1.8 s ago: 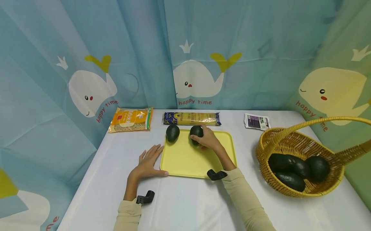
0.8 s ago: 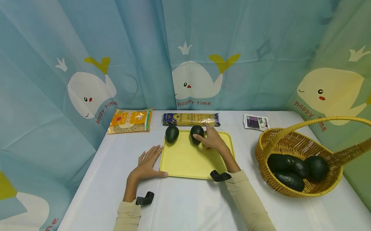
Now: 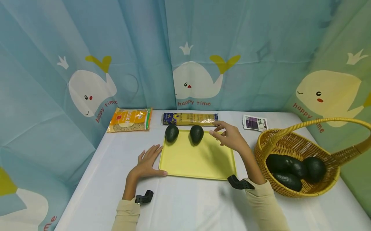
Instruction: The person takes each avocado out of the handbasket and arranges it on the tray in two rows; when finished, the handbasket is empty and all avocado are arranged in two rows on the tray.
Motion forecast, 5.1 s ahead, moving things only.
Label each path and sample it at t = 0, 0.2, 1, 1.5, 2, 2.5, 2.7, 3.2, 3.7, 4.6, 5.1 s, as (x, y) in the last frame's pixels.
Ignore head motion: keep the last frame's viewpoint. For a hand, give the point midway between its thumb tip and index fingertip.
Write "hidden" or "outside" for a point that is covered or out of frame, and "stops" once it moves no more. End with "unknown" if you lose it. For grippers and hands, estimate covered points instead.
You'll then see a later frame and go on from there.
right hand: (218, 128) (221, 133) (266, 161) (297, 164) (293, 156) (292, 151) (291, 152) (287, 155) (282, 157) (278, 158) (280, 156)

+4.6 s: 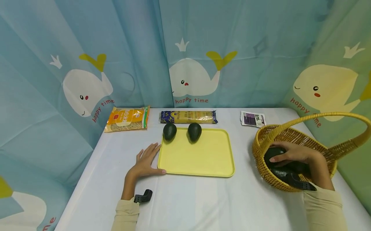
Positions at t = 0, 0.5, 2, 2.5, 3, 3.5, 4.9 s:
dark green avocado: (276, 157) (277, 155) (282, 150) (286, 148) (289, 150) (289, 154) (241, 150)
right hand: (276, 154) (278, 152) (286, 147) (291, 145) (299, 146) (298, 150) (246, 147)

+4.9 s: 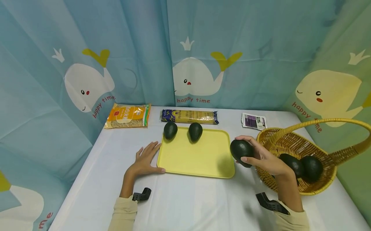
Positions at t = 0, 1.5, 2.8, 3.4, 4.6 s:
dark green avocado: (242, 152) (224, 136) stops
right hand: (247, 149) (226, 131) (230, 129) stops

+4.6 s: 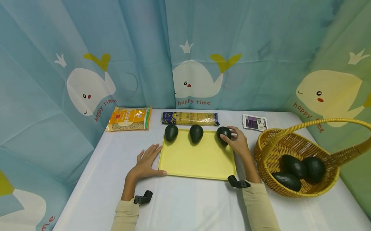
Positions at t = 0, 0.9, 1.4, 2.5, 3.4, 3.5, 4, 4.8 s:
right hand: (232, 131) (233, 130) (235, 129) (244, 132) (294, 154) (298, 152) (298, 147) (293, 152)

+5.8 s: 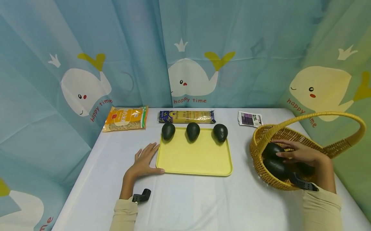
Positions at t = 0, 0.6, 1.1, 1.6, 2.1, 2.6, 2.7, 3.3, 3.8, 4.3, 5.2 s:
dark green avocado: (274, 151) (272, 146) (271, 147) (271, 147) (270, 147) (270, 148) (270, 148) (270, 148) (273, 145) (277, 142) (284, 151)
right hand: (282, 148) (286, 142) (284, 141) (280, 141) (277, 140) (277, 141) (277, 141) (274, 141) (277, 138) (283, 133) (294, 144)

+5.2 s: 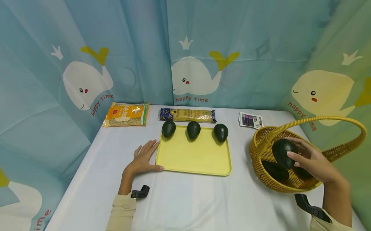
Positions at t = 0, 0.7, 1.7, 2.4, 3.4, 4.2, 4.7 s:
dark green avocado: (285, 153) (273, 167) (233, 157) (206, 156) (182, 154) (167, 152) (165, 151)
right hand: (294, 146) (280, 160) (239, 153) (211, 151) (188, 148) (172, 147) (170, 146)

